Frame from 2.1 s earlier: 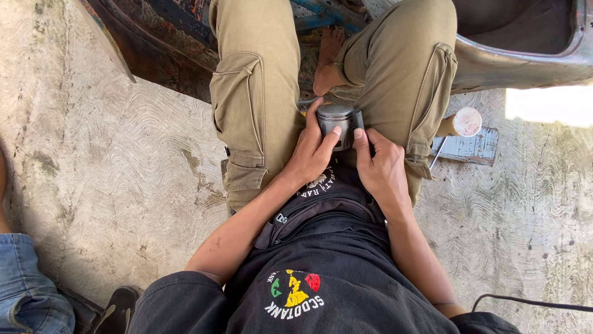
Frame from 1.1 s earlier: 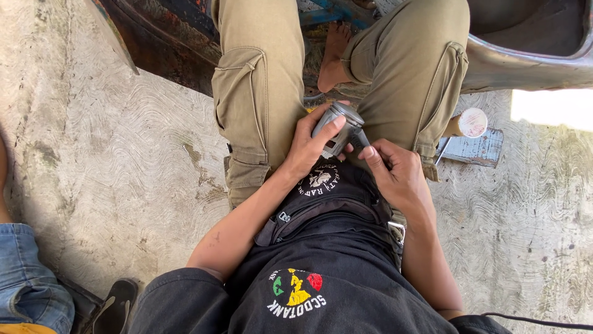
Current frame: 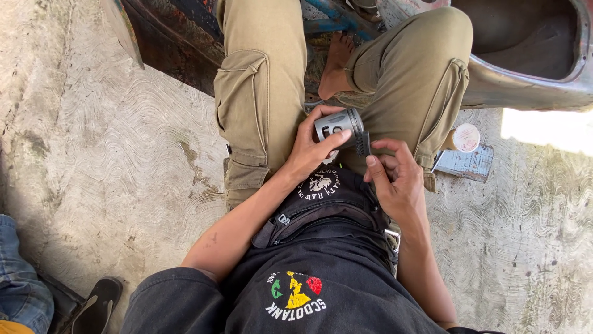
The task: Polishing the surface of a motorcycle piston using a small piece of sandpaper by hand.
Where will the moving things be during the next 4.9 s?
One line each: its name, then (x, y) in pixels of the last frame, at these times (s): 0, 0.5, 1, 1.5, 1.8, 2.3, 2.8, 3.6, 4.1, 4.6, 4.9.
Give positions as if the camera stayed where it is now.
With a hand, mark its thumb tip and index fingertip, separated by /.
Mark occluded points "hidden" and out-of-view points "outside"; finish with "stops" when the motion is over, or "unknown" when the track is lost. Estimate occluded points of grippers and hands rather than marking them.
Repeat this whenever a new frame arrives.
left hand: (349, 134)/(343, 113) (348, 122)/(344, 117) (350, 127)/(339, 117) (343, 121)/(334, 114) (348, 125)/(337, 117) (342, 118)/(332, 112) (344, 120)/(333, 114) (342, 118)/(332, 113) stops
right hand: (371, 156)/(372, 146) (369, 163)/(368, 155) (368, 151)/(365, 146) (362, 150)/(363, 147) (362, 144)/(363, 140) (369, 153)/(368, 142) (367, 151)/(365, 141) (366, 145)/(363, 135) stops

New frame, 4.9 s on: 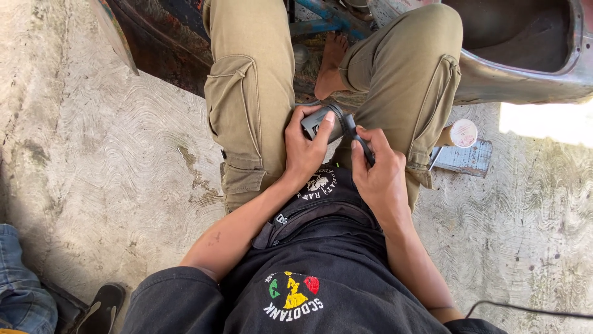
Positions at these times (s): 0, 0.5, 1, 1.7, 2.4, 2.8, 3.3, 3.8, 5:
small black brush: (358, 138) (358, 140) (357, 141) (359, 146) (358, 141) (353, 152) (358, 144) stops
left hand: (332, 115)/(325, 112) (333, 115)/(324, 109) (332, 116)/(325, 110) (332, 118)/(325, 112) (334, 120)/(326, 114) (320, 113)/(321, 113) (333, 124)/(325, 116) (324, 118)/(320, 113) (323, 119)/(325, 122)
right hand: (359, 144)/(356, 135) (359, 145)/(357, 136) (359, 145)/(354, 140) (359, 151)/(355, 146) (358, 147)/(357, 141) (352, 155)/(349, 148) (355, 147)/(355, 141) (355, 149)/(353, 141) (354, 144)/(353, 136)

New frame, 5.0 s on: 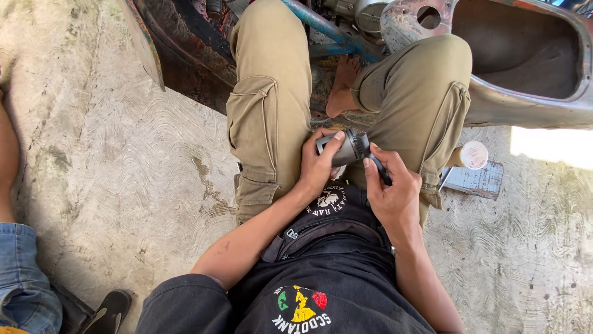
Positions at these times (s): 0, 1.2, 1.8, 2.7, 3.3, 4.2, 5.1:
left hand: (340, 133)/(342, 137) (335, 125)/(337, 142) (327, 123)/(340, 145) (331, 122)/(338, 143) (328, 122)/(339, 147) stops
right hand: (371, 159)/(370, 152) (374, 160)/(375, 150) (373, 162)/(373, 154) (367, 165)/(369, 154) (386, 161)/(381, 152) (376, 168)/(376, 162) (370, 167)/(370, 162)

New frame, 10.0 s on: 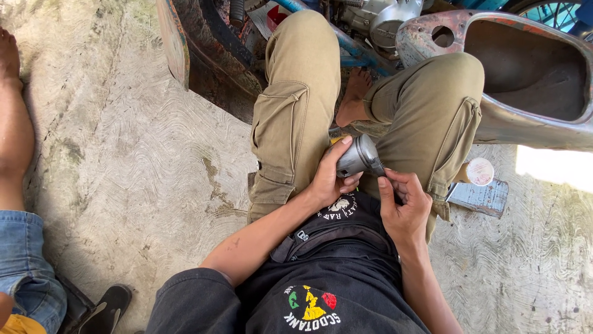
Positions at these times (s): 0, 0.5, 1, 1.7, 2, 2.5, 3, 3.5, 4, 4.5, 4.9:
left hand: (348, 137)/(347, 154) (344, 136)/(347, 152) (351, 140)/(352, 153) (350, 139)/(353, 150) (342, 135)/(350, 152) (345, 134)/(350, 153) (354, 142)/(355, 154) (345, 137)/(351, 155) (353, 140)/(352, 153) (355, 142)/(354, 154) (361, 148)/(361, 155)

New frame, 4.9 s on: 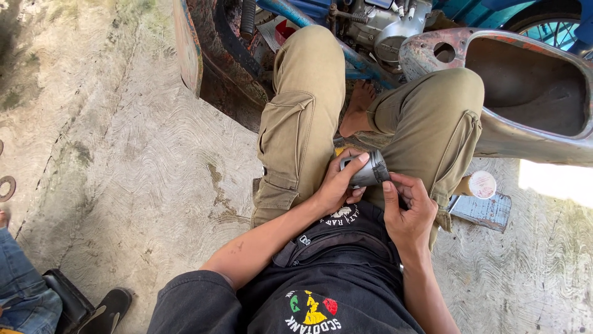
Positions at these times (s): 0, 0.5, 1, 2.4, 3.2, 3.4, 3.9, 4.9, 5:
silver motorcycle piston: (363, 169) (361, 165) (360, 163) (364, 171) (361, 168) (357, 160) (357, 162) (356, 162) (354, 159)
left hand: (365, 154)/(365, 161) (357, 150)/(359, 155) (356, 148)/(358, 154) (367, 159)/(366, 159) (362, 155)/(363, 159) (351, 147)/(355, 153) (354, 150)/(358, 152) (356, 153)/(356, 149) (351, 148)/(355, 147)

